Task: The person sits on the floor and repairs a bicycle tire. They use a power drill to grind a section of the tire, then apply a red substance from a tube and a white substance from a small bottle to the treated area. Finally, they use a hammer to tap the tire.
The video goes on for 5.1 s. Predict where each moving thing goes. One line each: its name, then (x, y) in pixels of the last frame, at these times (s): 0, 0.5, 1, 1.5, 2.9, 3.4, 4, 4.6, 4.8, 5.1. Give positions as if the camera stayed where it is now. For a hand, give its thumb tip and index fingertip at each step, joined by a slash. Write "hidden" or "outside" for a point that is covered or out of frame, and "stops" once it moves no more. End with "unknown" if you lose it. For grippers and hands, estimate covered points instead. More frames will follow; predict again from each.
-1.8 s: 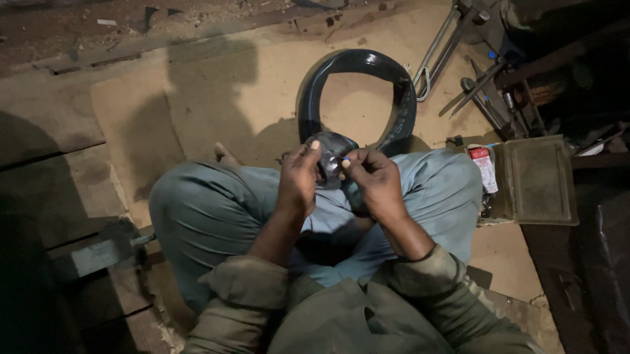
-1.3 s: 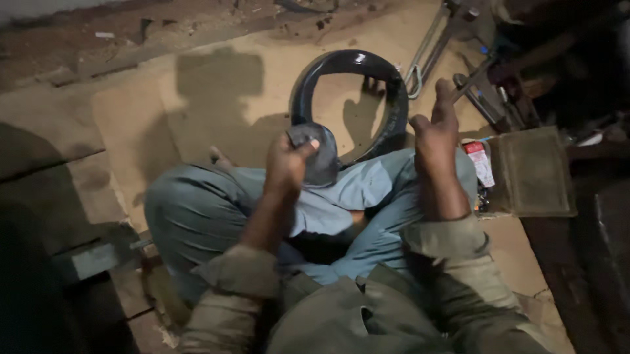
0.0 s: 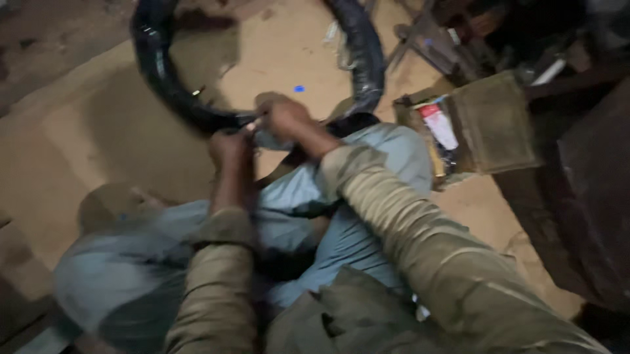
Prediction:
black rubber inner tube: (246, 122) (260, 130) (279, 132) (268, 134) (260, 127) (256, 126) (261, 135) (256, 127) (244, 122) (245, 113)
yellow-handled pliers: (433, 157) (429, 155) (424, 152) (421, 150) (254, 153) (257, 151) (254, 166) (250, 155) (248, 147) (245, 141)
left hand: (253, 124)/(243, 128) (278, 162)/(256, 131) (285, 172)/(271, 131) (273, 177)/(248, 131) (261, 178)/(254, 145) (261, 170)/(252, 138) (262, 164)/(252, 139) (241, 141)/(238, 125) (235, 138)/(234, 123) (231, 124)/(229, 112)
right hand: (264, 121)/(266, 110) (258, 119)/(270, 113) (333, 76)/(341, 77) (423, 143)/(426, 154) (261, 152)/(264, 137) (268, 161)/(273, 147) (259, 167)/(260, 148) (265, 166)/(269, 153) (264, 157)/(274, 149) (262, 153)/(266, 139)

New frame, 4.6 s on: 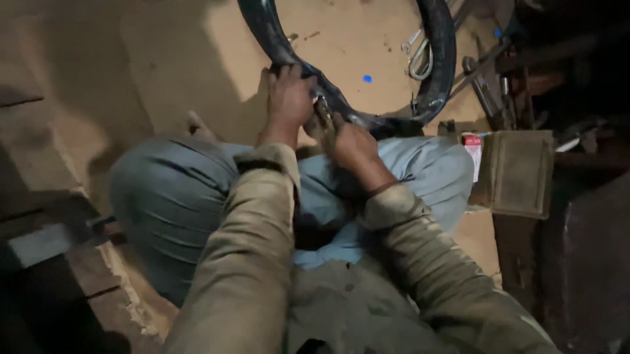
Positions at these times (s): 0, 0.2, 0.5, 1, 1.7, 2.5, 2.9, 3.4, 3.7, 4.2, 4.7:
black rubber inner tube: (329, 93) (321, 84) (324, 76) (323, 84) (320, 88) (316, 81) (318, 85) (321, 88) (319, 89) (326, 98) (323, 101)
yellow-handled pliers: (326, 115) (326, 107) (328, 100) (333, 106) (334, 115) (331, 103) (336, 111) (328, 112) (326, 114) (520, 154) (494, 165)
long metal T-handle wrench: (478, 69) (478, 69) (478, 69) (478, 69) (478, 69) (478, 69) (478, 69) (478, 69) (478, 69) (478, 69) (493, 53)
left hand: (310, 101)/(312, 85) (307, 95)/(311, 81) (307, 81)/(309, 70) (311, 95)/(313, 73) (311, 101)/(312, 75) (308, 100)/(313, 78) (304, 97)/(313, 77) (308, 97)/(315, 81) (306, 103)/(310, 82) (311, 101)/(313, 82) (319, 109)/(303, 74)
right hand: (327, 132)/(333, 122) (328, 124)/(337, 120) (330, 119)/(336, 108) (338, 125)/(341, 120) (342, 128)/(345, 119) (354, 125)/(361, 119) (351, 129)/(347, 118) (333, 136)/(341, 125) (328, 132)/(335, 123) (495, 161)/(505, 160) (466, 79)/(460, 90)

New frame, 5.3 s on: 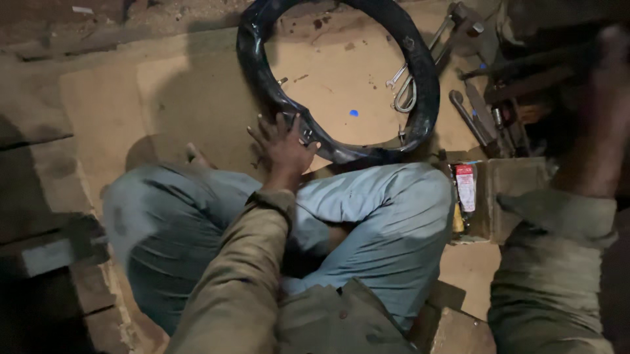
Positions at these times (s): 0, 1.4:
long metal T-handle wrench: (522, 65) (356, 102)
right hand: (585, 53)/(564, 48) (385, 74)/(384, 101)

